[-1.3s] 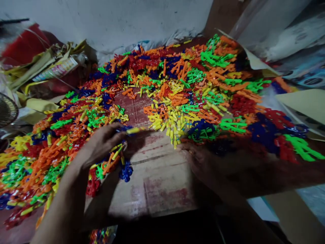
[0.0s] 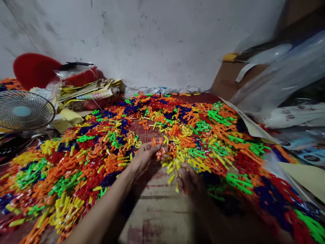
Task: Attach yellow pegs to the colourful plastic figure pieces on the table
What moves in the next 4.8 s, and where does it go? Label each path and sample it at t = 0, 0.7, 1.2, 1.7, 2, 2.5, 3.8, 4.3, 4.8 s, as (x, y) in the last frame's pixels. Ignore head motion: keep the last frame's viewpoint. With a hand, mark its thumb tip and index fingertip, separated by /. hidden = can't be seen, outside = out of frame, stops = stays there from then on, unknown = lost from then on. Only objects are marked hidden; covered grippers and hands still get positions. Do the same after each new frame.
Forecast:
orange plastic figure: (157, 146) (152, 180) (155, 186) (155, 187) (156, 190) (137, 166) hidden hidden hidden
yellow peg: (178, 165) (171, 176) (165, 183) (165, 186) (165, 189) (146, 167) hidden hidden hidden
left hand: (164, 143)/(165, 149) (156, 190)/(160, 187) (161, 193)/(156, 194) (160, 192)/(162, 194) (162, 195)/(165, 195) (138, 168)/(135, 170) unknown
right hand: (180, 167)/(177, 168) (175, 178)/(172, 175) (168, 181)/(164, 181) (169, 187)/(166, 184) (170, 190)/(168, 188) (172, 177)/(166, 171) (186, 171)/(183, 173) (180, 183)/(175, 177) (188, 173)/(187, 181)

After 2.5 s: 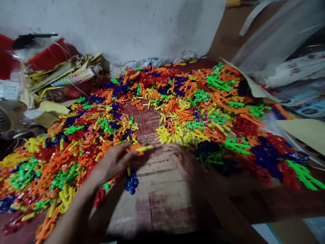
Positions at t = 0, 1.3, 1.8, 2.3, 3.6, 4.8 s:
orange plastic figure: hidden hidden hidden hidden (156, 149) (166, 167)
yellow peg: hidden hidden hidden hidden (179, 164) (172, 164)
right hand: (172, 153)/(165, 149) (185, 144)/(183, 147) (180, 156)/(175, 152) (187, 146)/(187, 154) (177, 154)/(173, 157) (176, 163)/(175, 163)

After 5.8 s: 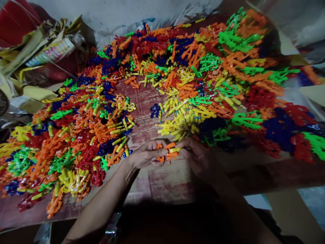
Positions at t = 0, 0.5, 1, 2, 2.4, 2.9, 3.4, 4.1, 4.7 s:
blue plastic figure: (155, 110) (155, 110) (155, 110) (152, 117) (155, 130) (160, 135) (161, 137) (151, 134) hidden
yellow peg: hidden hidden hidden (165, 125) (167, 133) (171, 137) (169, 141) (157, 136) hidden
yellow peg: hidden hidden hidden (171, 158) (171, 158) (171, 158) (171, 158) (171, 158) (183, 146)
right hand: (181, 149)/(178, 150) (177, 152)/(174, 150) (166, 136)/(161, 133) (169, 128)/(166, 126) (170, 135)/(168, 132) (175, 142)/(172, 137) (176, 147)/(168, 145) (168, 144)/(165, 135) (182, 148)/(179, 145)

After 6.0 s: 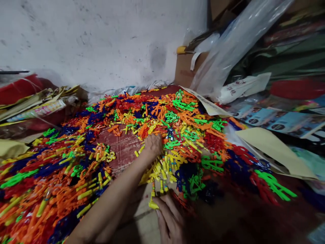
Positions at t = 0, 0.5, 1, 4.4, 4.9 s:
yellow peg: (153, 205) (145, 188) (156, 169) hidden hidden
orange plastic figure: hidden (137, 160) (140, 177) hidden hidden
orange plastic figure: hidden hidden hidden (114, 187) (125, 185)
yellow peg: hidden hidden hidden (142, 191) (137, 195)
left hand: (157, 141)/(159, 139) (141, 169)/(138, 165) (143, 184)/(144, 192) (118, 182)/(124, 180) (126, 180)/(131, 175)
right hand: (159, 210)/(150, 198) (152, 192)/(148, 185) (159, 175)/(156, 166) (146, 192)/(141, 191) (137, 199)/(135, 196)

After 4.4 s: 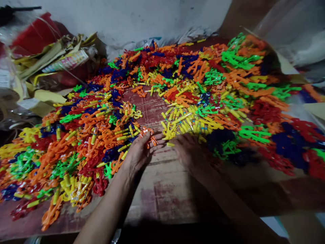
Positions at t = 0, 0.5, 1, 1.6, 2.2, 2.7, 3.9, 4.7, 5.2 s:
orange plastic figure: (148, 136) (159, 136) (169, 141) (170, 145) (177, 142) (176, 141) (189, 153) (165, 141) hidden
yellow peg: (171, 144) (170, 145) (177, 148) (178, 153) (185, 151) (183, 148) (196, 154) (175, 145) hidden
left hand: (151, 133)/(157, 132) (160, 132)/(165, 129) (170, 136)/(176, 130) (171, 139)/(178, 133) (184, 135)/(186, 134) (187, 134)/(189, 136) (195, 149)/(192, 151) (168, 134)/(161, 137) (145, 121)/(144, 119)
right hand: (175, 146)/(170, 144) (170, 148)/(168, 146) (178, 150)/(174, 148) (179, 155)/(175, 152) (185, 157)/(186, 149) (187, 155)/(184, 146) (199, 153)/(194, 152) (186, 152)/(187, 139) (186, 137)/(180, 135)

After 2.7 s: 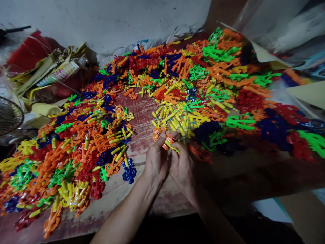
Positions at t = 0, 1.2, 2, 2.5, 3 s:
orange plastic figure: (163, 138) (174, 148) (151, 139) hidden hidden
yellow peg: (170, 145) (180, 149) (161, 142) hidden hidden
left hand: (170, 131)/(174, 132) (177, 144)/(177, 146) (152, 133)/(148, 136) (133, 123)/(133, 121) (154, 99)/(152, 97)
right hand: (174, 151)/(171, 143) (183, 148)/(181, 147) (174, 148)/(175, 136) (176, 134)/(171, 133) unknown

